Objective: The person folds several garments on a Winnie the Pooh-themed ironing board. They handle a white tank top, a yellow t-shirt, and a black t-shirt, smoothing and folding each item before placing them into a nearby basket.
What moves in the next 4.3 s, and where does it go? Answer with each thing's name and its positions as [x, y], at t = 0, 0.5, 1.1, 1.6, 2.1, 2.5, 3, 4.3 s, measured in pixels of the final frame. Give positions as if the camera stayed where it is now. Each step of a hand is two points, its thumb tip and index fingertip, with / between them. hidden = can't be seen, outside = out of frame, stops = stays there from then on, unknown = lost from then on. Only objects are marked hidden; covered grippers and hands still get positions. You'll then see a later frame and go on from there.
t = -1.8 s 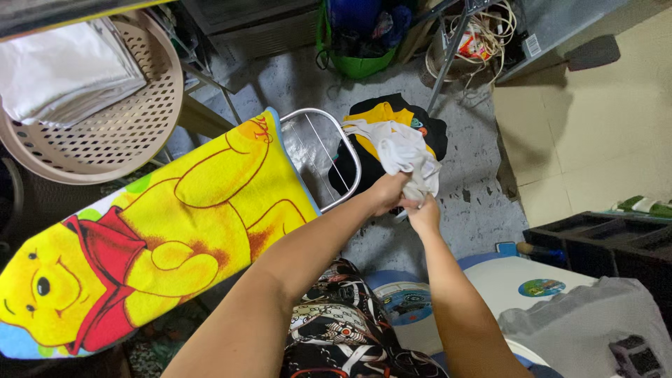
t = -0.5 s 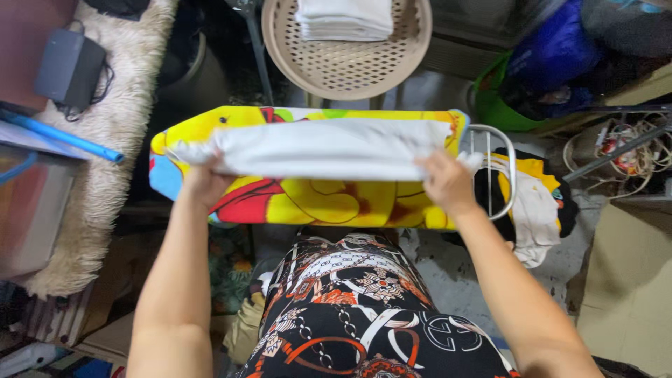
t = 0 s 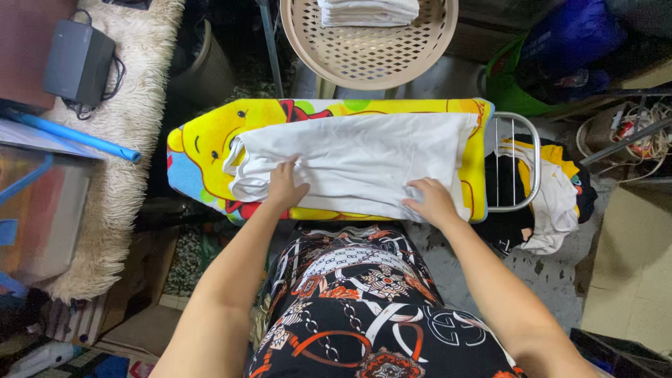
white tank top: [352, 164] [346, 161] [397, 86] [365, 176] [364, 160] [359, 163] [362, 170] [368, 165]
left hand: [305, 186]/[295, 162] [281, 187]/[274, 174] [235, 81]/[238, 60] [273, 213]/[277, 211] [294, 156]/[287, 145] [279, 171]/[273, 152] [290, 128]/[292, 112] [282, 151]/[282, 150]
right hand: [403, 202]/[409, 186] [445, 211]/[442, 204] [571, 79]/[567, 68] [490, 201]/[481, 199] [458, 154]/[463, 156] [434, 168]/[447, 164] [460, 145]/[468, 144] [478, 177]/[474, 173]

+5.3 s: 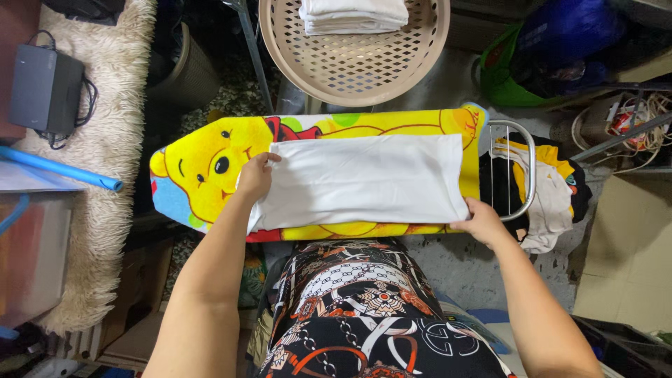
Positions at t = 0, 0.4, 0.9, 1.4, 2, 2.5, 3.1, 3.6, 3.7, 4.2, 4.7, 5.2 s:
white tank top: [362, 182] [359, 185] [362, 185] [357, 185] [361, 171] [354, 180] [347, 178] [339, 180] [336, 180] [336, 176] [330, 184] [326, 178]
left hand: [267, 168]/[276, 160] [290, 165]/[285, 153] [284, 189]/[283, 184] [277, 160]/[276, 155] [262, 173]/[242, 156] [253, 185]/[255, 189] [218, 197]/[213, 198] [262, 225]/[251, 215] [244, 221]/[244, 217] [184, 195]/[185, 196] [203, 199]/[202, 196] [194, 195]/[190, 188]
right hand: [454, 228]/[456, 207] [445, 162]/[461, 144] [478, 166]/[482, 159] [449, 151]/[455, 147] [450, 178]/[470, 157] [450, 191]/[453, 176] [338, 223]/[320, 185] [339, 223]/[320, 182] [340, 222]/[320, 182] [338, 220]/[319, 179] [290, 153]/[290, 151] [289, 131]/[292, 125]

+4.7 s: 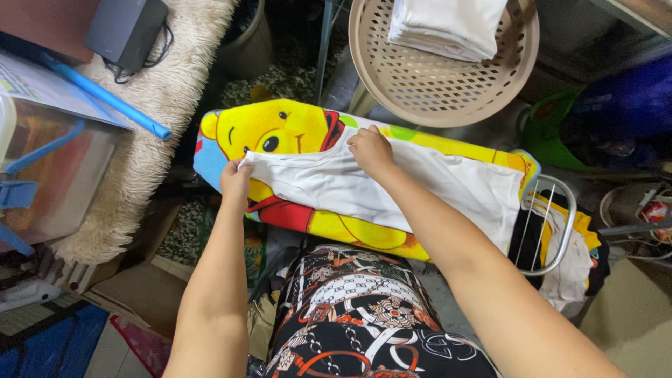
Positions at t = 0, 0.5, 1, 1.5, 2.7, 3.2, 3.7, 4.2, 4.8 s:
white tank top: [378, 189] [375, 182] [390, 179] [392, 181] [411, 175] [406, 179] [385, 188] [391, 185] [469, 159]
left hand: [250, 166]/[249, 163] [242, 160]/[240, 152] [285, 194]/[278, 191] [279, 182]/[278, 178] [396, 188]/[395, 154] [372, 152]/[363, 127] [345, 211]/[347, 217] [347, 199]/[345, 194] [420, 114]/[427, 75]
right hand: [351, 148]/[351, 146] [356, 126]/[361, 122] [373, 210]/[370, 202] [369, 217]/[369, 206] [462, 171]/[477, 153] [473, 186]/[494, 166] [372, 159]/[377, 133] [396, 147]/[397, 150] [565, 136]/[587, 100]

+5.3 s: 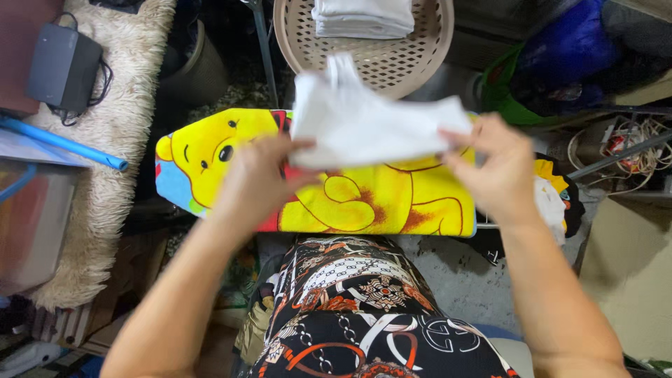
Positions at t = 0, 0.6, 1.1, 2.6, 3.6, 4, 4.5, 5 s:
white tank top: [368, 126] [353, 176] [354, 164] [358, 163] outside outside outside outside
left hand: [312, 181]/[304, 148] [316, 230]/[314, 220] [312, 140]/[308, 141] [336, 167]/[325, 166] outside outside [383, 69]/[384, 33] [457, 168]/[474, 137]
right hand: [447, 159]/[444, 132] [412, 213]/[414, 204] [385, 122]/[387, 122] [390, 155]/[396, 152] outside outside [396, 76]/[410, 46] [469, 173]/[495, 158]

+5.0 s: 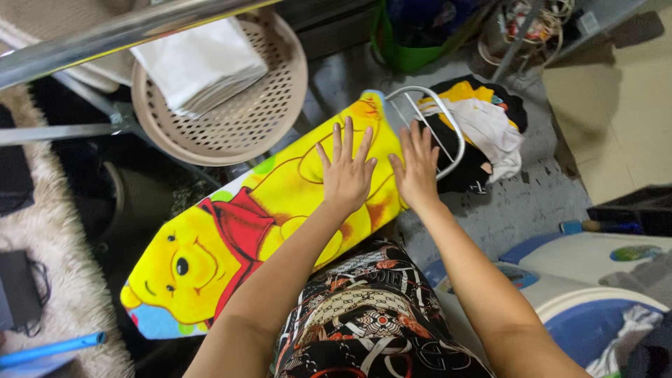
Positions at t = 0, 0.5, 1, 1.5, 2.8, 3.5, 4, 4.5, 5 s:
white tank top: [489, 131] [489, 131] [481, 140] [519, 130] [315, 202] [317, 215] [288, 204] [274, 167] [271, 194]
left hand: [375, 161]/[370, 128] [486, 167]/[491, 136] [511, 157]/[509, 134] [528, 174]/[536, 132] [217, 228]/[216, 217] [289, 273]/[283, 290] [248, 245]/[247, 233] [186, 209]/[168, 190] [203, 279]/[202, 274]
right hand: [391, 156]/[403, 129] [495, 159]/[508, 146] [483, 165]/[484, 160] [544, 147]/[542, 156] [385, 133]/[380, 130] [399, 191]/[412, 181] [389, 136]/[383, 119] [376, 96]/[359, 82] [415, 115]/[407, 111]

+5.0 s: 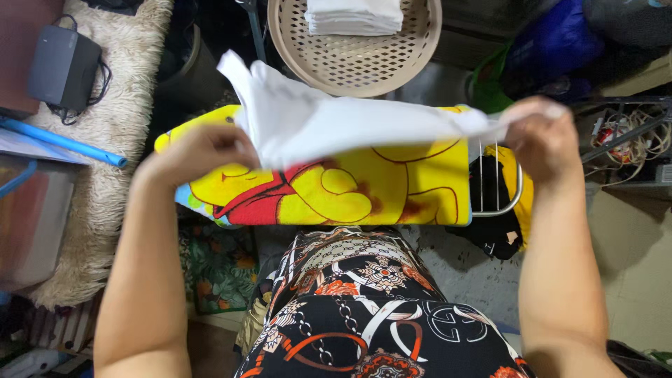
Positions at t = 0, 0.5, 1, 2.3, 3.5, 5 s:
white tank top: [346, 124] [347, 181] [339, 178] [348, 180] [362, 122] [348, 171]
left hand: [249, 157]/[249, 154] [280, 208]/[271, 198] [215, 185]/[212, 184] [296, 136]/[276, 121] [230, 164]/[240, 152] [290, 155]/[287, 144]
right hand: [518, 130]/[515, 122] [429, 216]/[428, 215] [425, 197]/[427, 188] [423, 145]/[432, 146] [553, 152]/[551, 152] [415, 140]/[430, 134]

